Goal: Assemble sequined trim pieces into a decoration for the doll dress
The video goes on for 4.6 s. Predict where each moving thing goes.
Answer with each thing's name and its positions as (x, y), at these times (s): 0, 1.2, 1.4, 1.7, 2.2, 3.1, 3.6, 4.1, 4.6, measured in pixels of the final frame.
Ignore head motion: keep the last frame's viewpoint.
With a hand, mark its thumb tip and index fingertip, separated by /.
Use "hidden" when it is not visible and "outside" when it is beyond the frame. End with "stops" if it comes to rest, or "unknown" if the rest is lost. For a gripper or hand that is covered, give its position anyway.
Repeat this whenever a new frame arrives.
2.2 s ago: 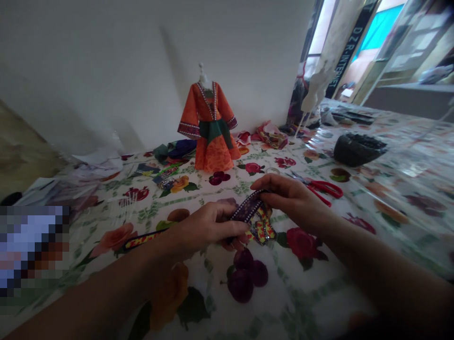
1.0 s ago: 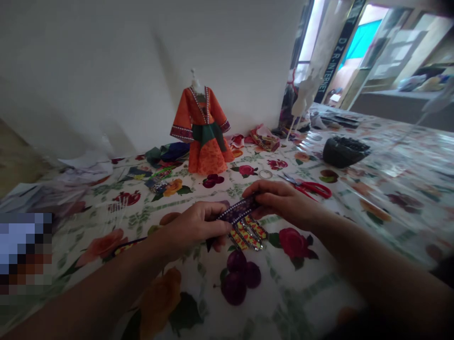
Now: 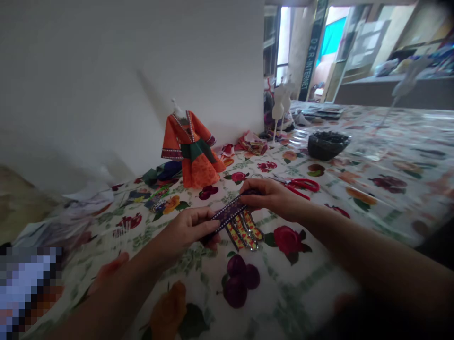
purple band with three yellow sequined strips: (238, 220) (241, 237) (242, 236) (241, 237) (239, 235) (229, 225) (228, 227) stops
left hand: (224, 221)/(219, 229) (213, 235)/(216, 235) (212, 231)/(214, 231) (219, 222)/(223, 224) (227, 238)/(237, 236) (212, 224)/(222, 223) (216, 229)/(226, 228) (211, 225)/(221, 224) (204, 234)/(209, 238)
right hand: (239, 201)/(241, 200) (252, 209)/(253, 211) (252, 203)/(250, 203) (247, 210)/(248, 212) (264, 257)/(263, 264) (242, 220)/(240, 224) (248, 237)/(248, 243) (242, 192)/(246, 198) (244, 193)/(244, 198)

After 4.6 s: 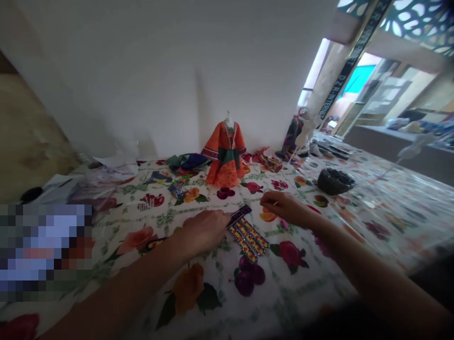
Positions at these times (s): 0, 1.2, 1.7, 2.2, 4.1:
purple band with three yellow sequined strips: (244, 230) (248, 210) (246, 205) (248, 212) (248, 211)
left hand: (225, 228)/(228, 233) (229, 219)/(230, 222) (229, 219)/(229, 217) (232, 218)/(233, 212) (207, 158)/(225, 163)
right hand: (265, 204)/(262, 207) (255, 192)/(253, 188) (257, 239)/(250, 239) (254, 204)/(244, 201) (249, 265)/(241, 275)

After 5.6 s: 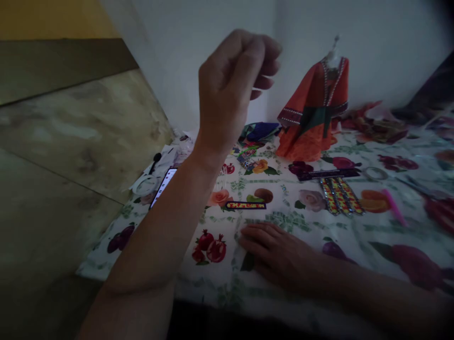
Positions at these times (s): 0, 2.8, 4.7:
single yellow patterned strip with dark border: (245, 205) (275, 200) (278, 227)
left hand: (259, 49)/(282, 59) (256, 186)/(255, 191) (274, 229)/(274, 226)
right hand: (256, 266)/(238, 244) (316, 212)/(314, 215) unknown

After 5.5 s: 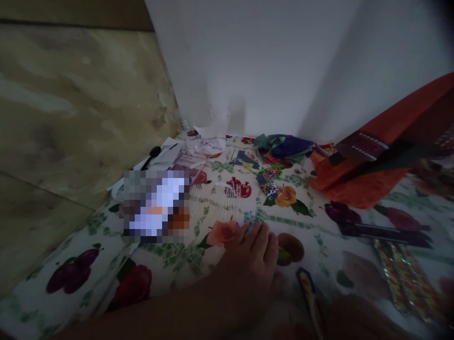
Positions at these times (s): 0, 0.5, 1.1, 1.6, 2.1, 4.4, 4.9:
single yellow patterned strip with dark border: hidden hidden (312, 289) (324, 297) (325, 292) hidden hidden
thin white tape strip: hidden hidden (308, 311) (313, 318) (317, 317) hidden hidden
left hand: (286, 275)/(277, 237) (271, 250)/(261, 219) (279, 250)/(274, 221) (315, 273)/(309, 242) (326, 245)/(342, 238) (247, 268)/(246, 235) (241, 246)/(241, 222)

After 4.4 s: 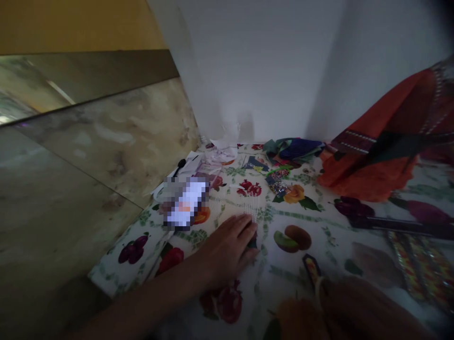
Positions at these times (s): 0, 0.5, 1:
left hand: (257, 252)/(257, 227) (251, 234)/(252, 215) (262, 226)/(264, 211)

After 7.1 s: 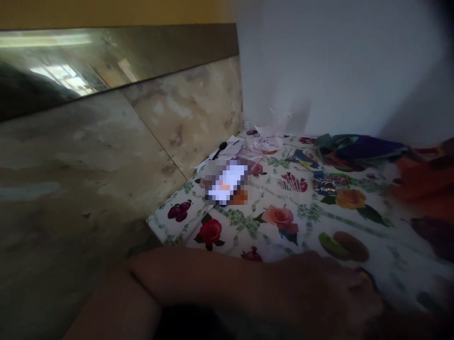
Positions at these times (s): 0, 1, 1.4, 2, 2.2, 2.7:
thin white tape strip: hidden (409, 196) (411, 260) (394, 274) (399, 281) (407, 300)
left hand: outside/(369, 311) (412, 216)/(432, 211) (410, 254)/(426, 266) (398, 277)/(403, 275) (407, 290)/(409, 286) (412, 312)/(415, 305)

